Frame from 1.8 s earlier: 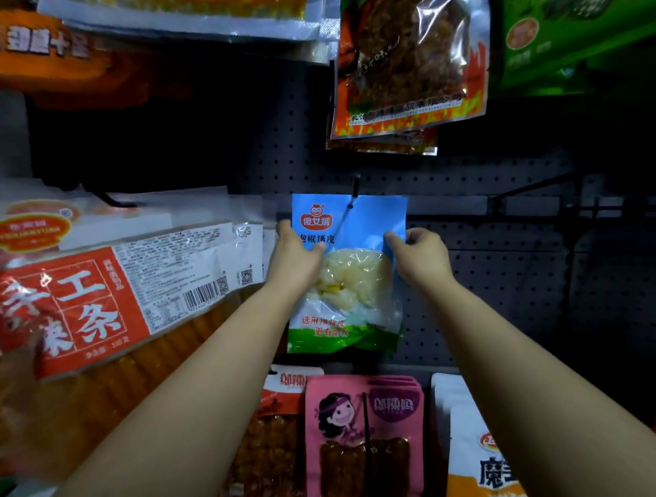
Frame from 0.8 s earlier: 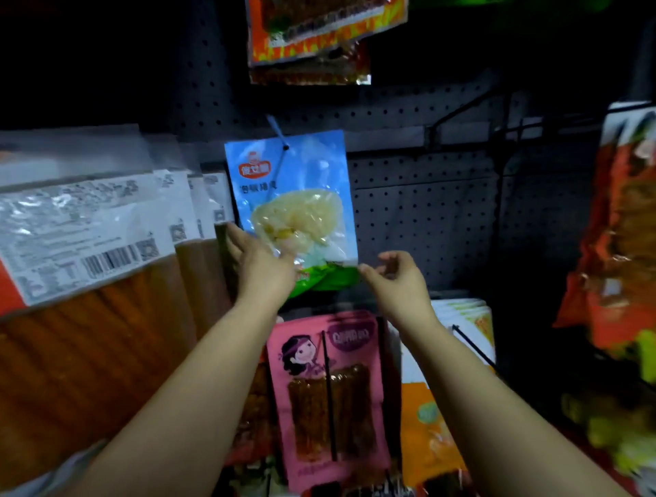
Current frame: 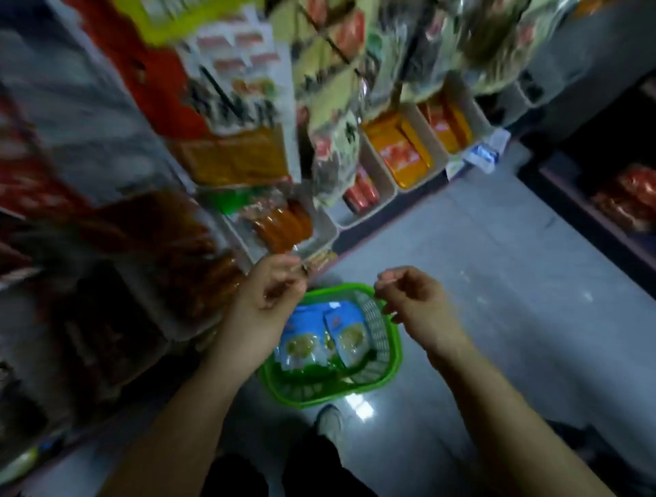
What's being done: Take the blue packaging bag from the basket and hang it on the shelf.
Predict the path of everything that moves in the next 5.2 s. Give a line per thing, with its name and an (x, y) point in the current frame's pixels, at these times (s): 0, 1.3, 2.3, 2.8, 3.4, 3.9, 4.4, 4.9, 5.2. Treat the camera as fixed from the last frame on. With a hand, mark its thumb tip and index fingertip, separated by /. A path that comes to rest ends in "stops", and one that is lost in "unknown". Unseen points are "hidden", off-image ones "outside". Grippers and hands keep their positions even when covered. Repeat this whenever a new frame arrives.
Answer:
blue pork skin snack bag: (301, 343) (301, 340) outside hidden hidden hidden hidden hidden hidden
blue pork skin snack bag: (350, 336) (338, 345) (219, 350) hidden hidden hidden hidden hidden hidden
left hand: (301, 289)/(306, 271) (306, 341)/(299, 336) outside unknown
right hand: (376, 286)/(378, 284) (335, 341)/(349, 334) (225, 268)/(211, 236) unknown

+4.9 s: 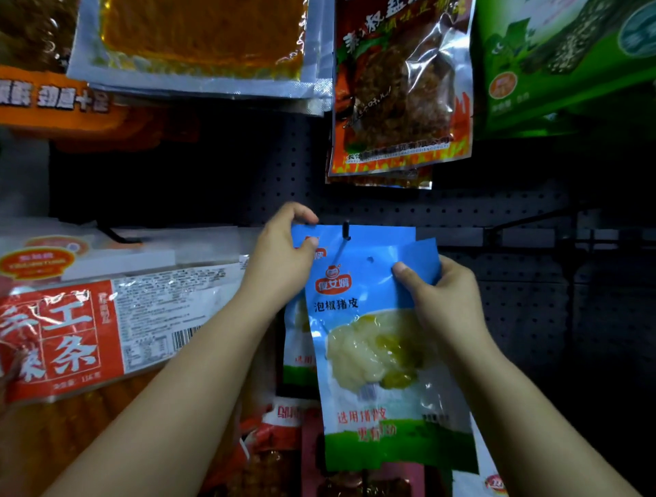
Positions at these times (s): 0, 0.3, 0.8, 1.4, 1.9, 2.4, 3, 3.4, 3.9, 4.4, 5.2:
blue pork skin snack bag: (387, 354) (384, 336) (391, 351) (373, 387) (360, 357) (352, 363) (353, 315) (352, 311) (351, 304) (374, 431) (374, 431)
left hand: (312, 233)/(317, 221) (312, 235)/(323, 232) (317, 237)/(323, 223) (329, 254)/(311, 227) (312, 203)/(294, 183) (315, 251)/(293, 230) (320, 269)/(307, 261) (324, 289)/(309, 285) (317, 371)/(312, 370) outside unknown
right hand: (396, 261)/(399, 264) (387, 258)/(393, 258) (393, 270)/(399, 270) (404, 238)/(418, 261) (387, 186)/(407, 221) (375, 222)/(386, 242) (386, 264)/(394, 282) (384, 287)/(399, 294) (381, 373)/(393, 390) outside unknown

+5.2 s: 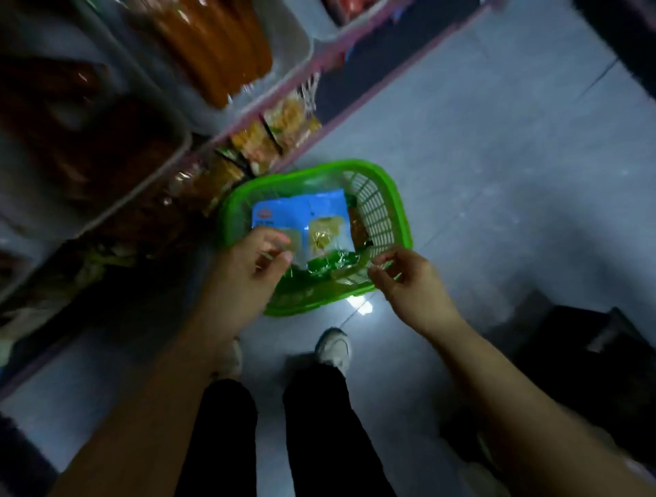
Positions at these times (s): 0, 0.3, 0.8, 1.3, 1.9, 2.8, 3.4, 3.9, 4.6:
blue pork skin snack bag: (280, 234) (280, 234) (290, 238) (228, 264) hidden hidden hidden hidden hidden
blue pork skin snack bag: (328, 232) (328, 232) (325, 229) (355, 226) hidden hidden hidden hidden hidden
left hand: (289, 255)/(293, 244) (288, 257)/(285, 249) (287, 238)/(269, 230) (224, 253)/(202, 240) unknown
right hand: (367, 268)/(371, 264) (337, 256)/(342, 251) (336, 236)/(341, 235) (373, 251)/(378, 230) unknown

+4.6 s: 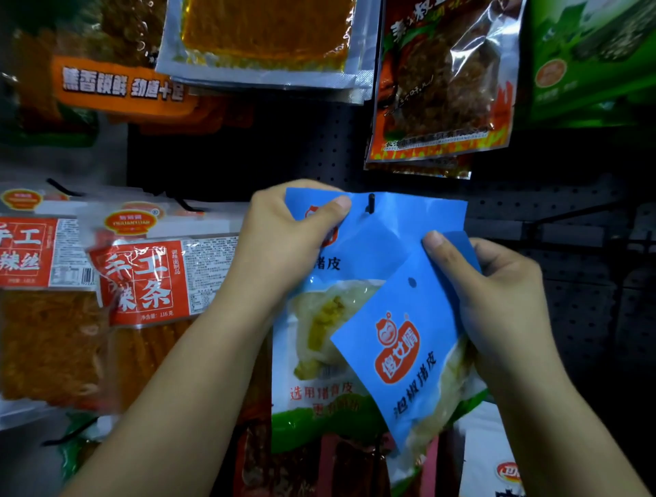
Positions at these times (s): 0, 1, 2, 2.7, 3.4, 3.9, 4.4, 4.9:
blue pork skin snack bag: (346, 313) (358, 290) (387, 228) hidden hidden hidden hidden hidden
blue pork skin snack bag: (412, 359) (416, 322) (407, 332) (384, 319) (375, 310) (373, 293) (376, 287) (376, 278)
left hand: (346, 199)/(348, 207) (354, 251)/(345, 240) (372, 257)/(362, 262) (351, 192)/(346, 194) (342, 261)/(312, 219) (353, 265)/(335, 236) (344, 331)/(324, 293) (326, 474)/(333, 466)
right hand: (432, 238)/(420, 257) (421, 237)/(430, 262) (442, 228)/(444, 252) (418, 185)/(426, 199) (413, 210)/(421, 224) (410, 217)/(427, 217) (405, 315)/(428, 301) (422, 440)/(430, 444)

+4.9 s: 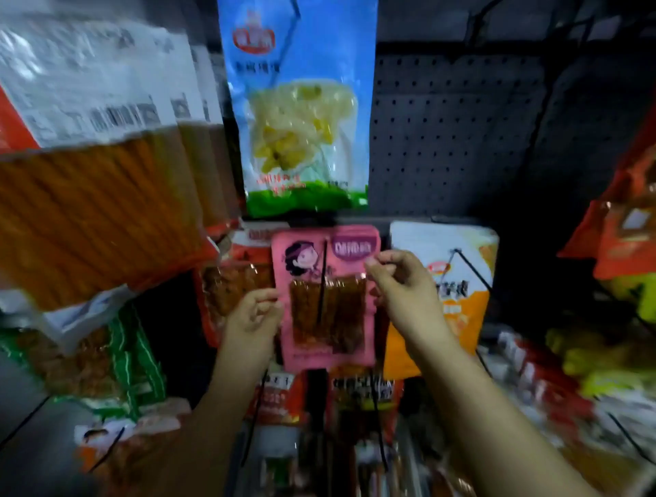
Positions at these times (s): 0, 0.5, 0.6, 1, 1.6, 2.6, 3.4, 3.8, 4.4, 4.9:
blue pork skin snack bag: hidden outside outside outside outside outside outside (197, 275) (181, 122) (210, 147)
blue pork skin snack bag: hidden outside outside outside outside outside (437, 466) (360, 312) (347, 193) (341, 201)
left hand: (282, 303)/(286, 296) outside outside outside outside outside (307, 380)/(338, 362) (214, 126)/(256, 136) outside outside/(228, 8)
right hand: (364, 259)/(371, 260) outside outside outside outside outside (467, 405)/(451, 386) (374, 238)/(387, 252) (377, 101)/(376, 131) (368, 105)/(382, 152)

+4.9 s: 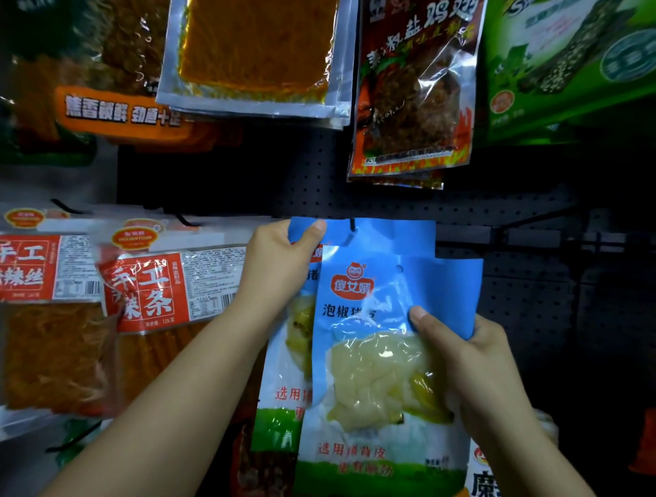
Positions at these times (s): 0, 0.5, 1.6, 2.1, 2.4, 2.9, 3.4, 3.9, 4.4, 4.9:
blue pork skin snack bag: (297, 334) (326, 304) (372, 275) (372, 275) hidden hidden hidden hidden hidden hidden
blue pork skin snack bag: (387, 377) (386, 341) (398, 371) (361, 368) (365, 321) (352, 322) (355, 334) (355, 300) (356, 296) (352, 290)
left hand: (321, 217)/(322, 241) (325, 246)/(324, 240) (337, 357)/(331, 342) (323, 351)/(324, 332) (319, 308)/(318, 285) (311, 283)/(310, 274) (315, 290)/(322, 281) (326, 318)/(315, 306) (327, 326)/(314, 318) (311, 384)/(314, 388)
right hand: (412, 315)/(423, 340) (409, 288)/(416, 303) (415, 331)/(422, 330) (402, 289)/(409, 301) (402, 219)/(421, 233) (386, 193)/(400, 219) (388, 205)/(408, 230) (387, 216)/(396, 234) (403, 284)/(411, 285) (397, 373)/(408, 373)

